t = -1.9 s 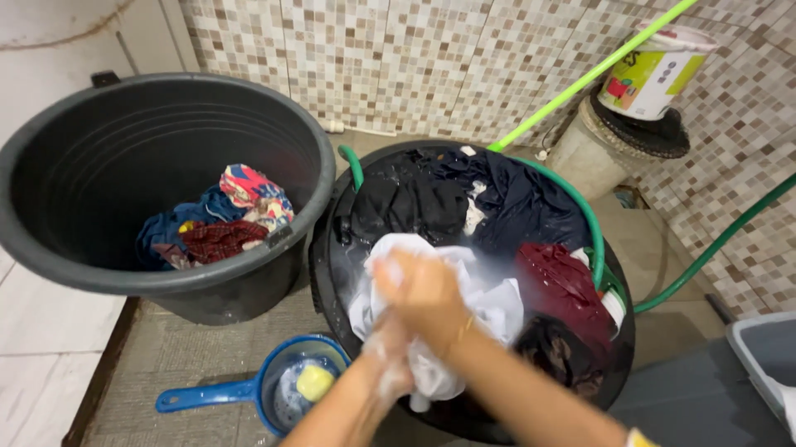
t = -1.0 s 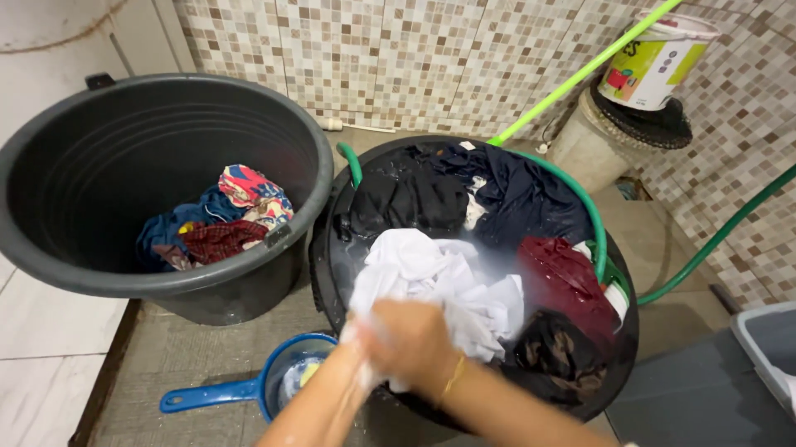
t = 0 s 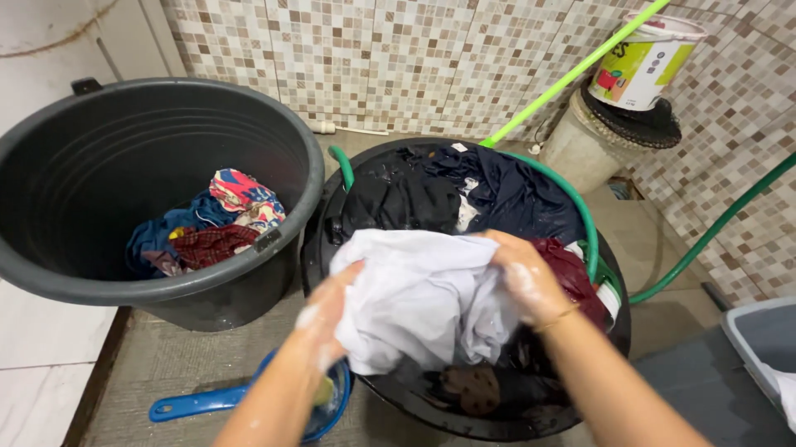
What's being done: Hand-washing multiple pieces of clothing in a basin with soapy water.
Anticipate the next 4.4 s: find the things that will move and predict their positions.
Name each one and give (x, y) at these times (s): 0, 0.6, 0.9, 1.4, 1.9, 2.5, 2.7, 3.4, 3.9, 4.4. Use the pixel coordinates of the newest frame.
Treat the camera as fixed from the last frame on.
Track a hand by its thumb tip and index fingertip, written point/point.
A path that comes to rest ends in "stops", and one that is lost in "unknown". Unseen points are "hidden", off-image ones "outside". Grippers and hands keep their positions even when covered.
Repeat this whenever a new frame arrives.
white shirt with a badge: (420, 298) (428, 296) (430, 292) (416, 309) (431, 296) (418, 307) (436, 295) (420, 282) (426, 284) (435, 291)
left hand: (362, 261)/(392, 265) (384, 268)/(409, 278) (392, 271)/(413, 283) (383, 271)/(398, 289) (381, 283)/(398, 287) (411, 302)/(399, 293) (394, 279)/(395, 270) (454, 303)/(445, 264) (424, 311)/(417, 302) (369, 266)/(368, 241)
right hand: (475, 262)/(458, 259) (373, 310)/(376, 307) (356, 326)/(375, 329) (429, 261)/(411, 258) (375, 322)/(377, 305) (449, 243)/(450, 239) (495, 240)/(507, 232) (440, 316)/(456, 282) (463, 301)/(463, 281) (542, 232)/(544, 221)

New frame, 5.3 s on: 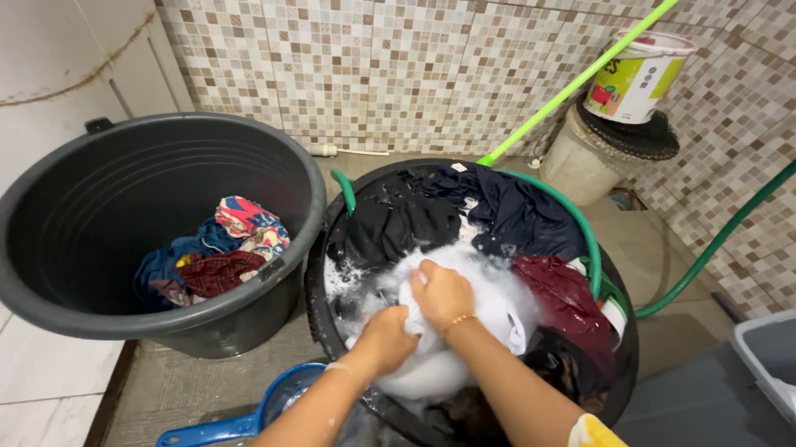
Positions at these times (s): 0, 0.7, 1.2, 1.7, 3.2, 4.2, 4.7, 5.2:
white shirt with a badge: (448, 325) (449, 323) (448, 332) (425, 315) (433, 297) (465, 256) (445, 297) (442, 298)
left hand: (416, 333)/(414, 325) (415, 306)/(402, 298) (433, 295)/(433, 285) (389, 263)/(381, 256) (403, 314)/(379, 281) (385, 198)/(396, 199) (383, 294)/(356, 274) (369, 283)/(353, 259)
right hand: (413, 272)/(421, 282) (492, 254)/(492, 270) (488, 284)/(479, 246) (480, 307)/(467, 296) (418, 327)/(441, 296) (616, 172)/(615, 168) (572, 269)/(576, 255) (533, 298)/(529, 290)

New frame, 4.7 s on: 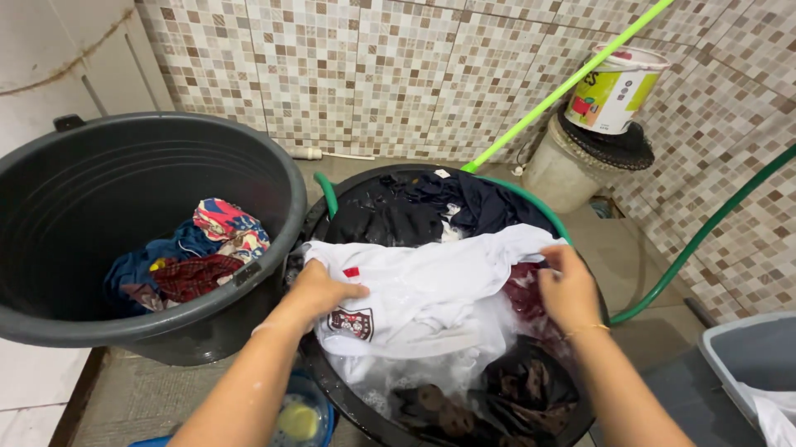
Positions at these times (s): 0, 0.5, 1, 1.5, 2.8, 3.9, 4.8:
white shirt with a badge: (425, 294) (423, 295) (421, 295) (413, 295) (438, 294) (416, 259) (426, 251)
left hand: (365, 291)/(339, 271) (351, 280)/(335, 256) (350, 298)/(349, 261) (346, 291)/(345, 263) (393, 299)/(377, 280) (340, 224)/(341, 220) (314, 217)/(309, 216)
right hand: (547, 268)/(551, 255) (510, 296)/(506, 288) (545, 312)/(534, 313) (462, 286)/(465, 283) (506, 215)/(506, 237) (441, 299)/(442, 278) (585, 217)/(585, 216)

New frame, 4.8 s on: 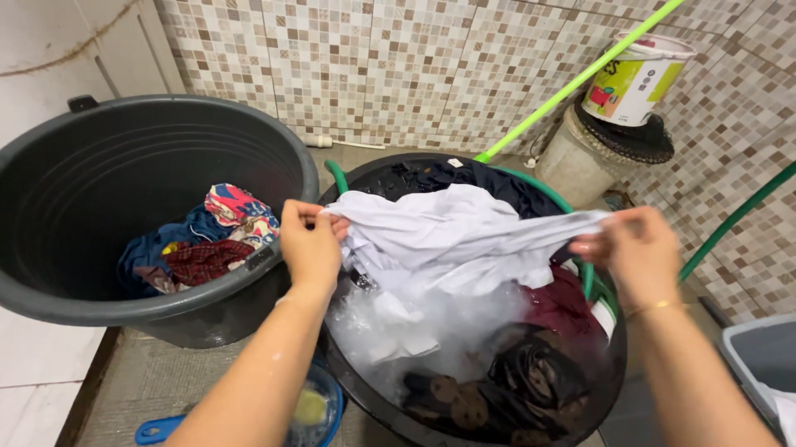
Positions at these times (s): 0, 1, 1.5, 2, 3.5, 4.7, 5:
white shirt with a badge: (442, 248) (444, 292) (425, 280) (430, 272) (451, 221) (449, 285) (449, 284)
left hand: (329, 210)/(325, 209) (428, 279)/(424, 262) (432, 279)/(443, 257) (469, 311)/(446, 299) (343, 179)/(345, 166) (404, 258)/(409, 234) (437, 293)/(432, 277)
right hand: (610, 219)/(609, 218) (515, 274)/(536, 260) (479, 295)/(487, 276) (620, 215)/(623, 204) (664, 197)/(667, 199) (490, 315)/(476, 292) (545, 258)/(547, 256)

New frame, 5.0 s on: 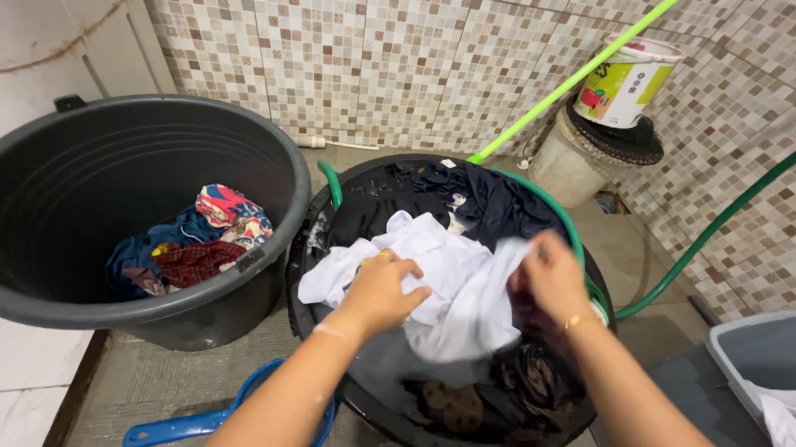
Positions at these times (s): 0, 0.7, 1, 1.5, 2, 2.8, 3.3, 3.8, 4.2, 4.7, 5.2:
white shirt with a badge: (435, 283) (410, 272) (409, 277) (412, 277) (420, 285) (397, 288) (410, 290) (421, 297) (429, 299) (384, 280) (433, 283)
left hand: (424, 292)/(418, 277) (406, 253)/(395, 261) (399, 278)/(394, 285) (393, 276)/(397, 274) (409, 282)/(412, 268) (430, 287)/(448, 301) (418, 310)/(417, 323) (412, 287)/(412, 298) (402, 251)/(411, 260) (403, 288)/(421, 299) (371, 276)/(380, 253)
right hand: (528, 256)/(530, 254) (471, 261)/(476, 262) (425, 337)/(429, 329) (482, 281)/(493, 264) (509, 268)/(507, 274) (431, 269)/(436, 290) (479, 288)/(501, 307) (469, 276)/(468, 292) (488, 242)/(491, 269) (431, 238)/(442, 255) (469, 304)/(491, 259)

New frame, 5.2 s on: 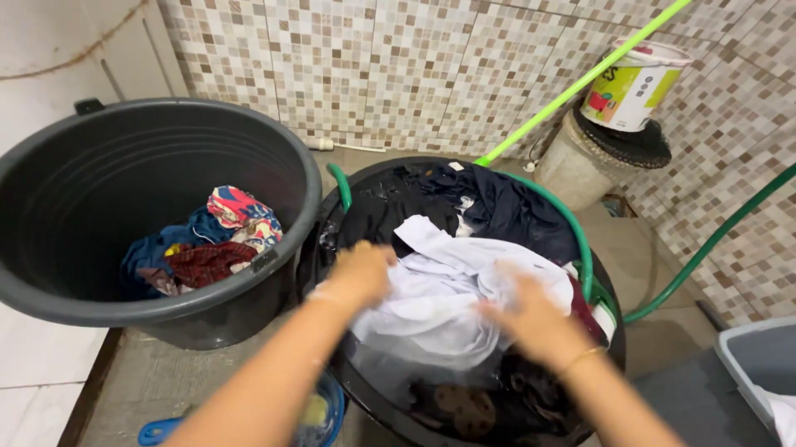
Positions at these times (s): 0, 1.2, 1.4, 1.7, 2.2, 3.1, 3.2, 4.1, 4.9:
white shirt with a badge: (445, 288) (486, 189) (471, 183) (449, 290) (421, 297) (488, 125) (494, 85) (424, 283) (428, 273)
left hand: (384, 280)/(392, 258) (469, 63)/(468, 65) (460, 40)/(453, 45) (407, 304)/(415, 251) (391, 339)/(394, 323) outside outside (358, 275)/(354, 271) (288, 347)/(286, 323)
right hand: (481, 310)/(503, 265) (627, 94)/(618, 113) (559, 158)/(578, 130) (497, 282)/(503, 242) (438, 335)/(436, 312) outside outside (381, 315)/(392, 262) (457, 208)/(465, 216)

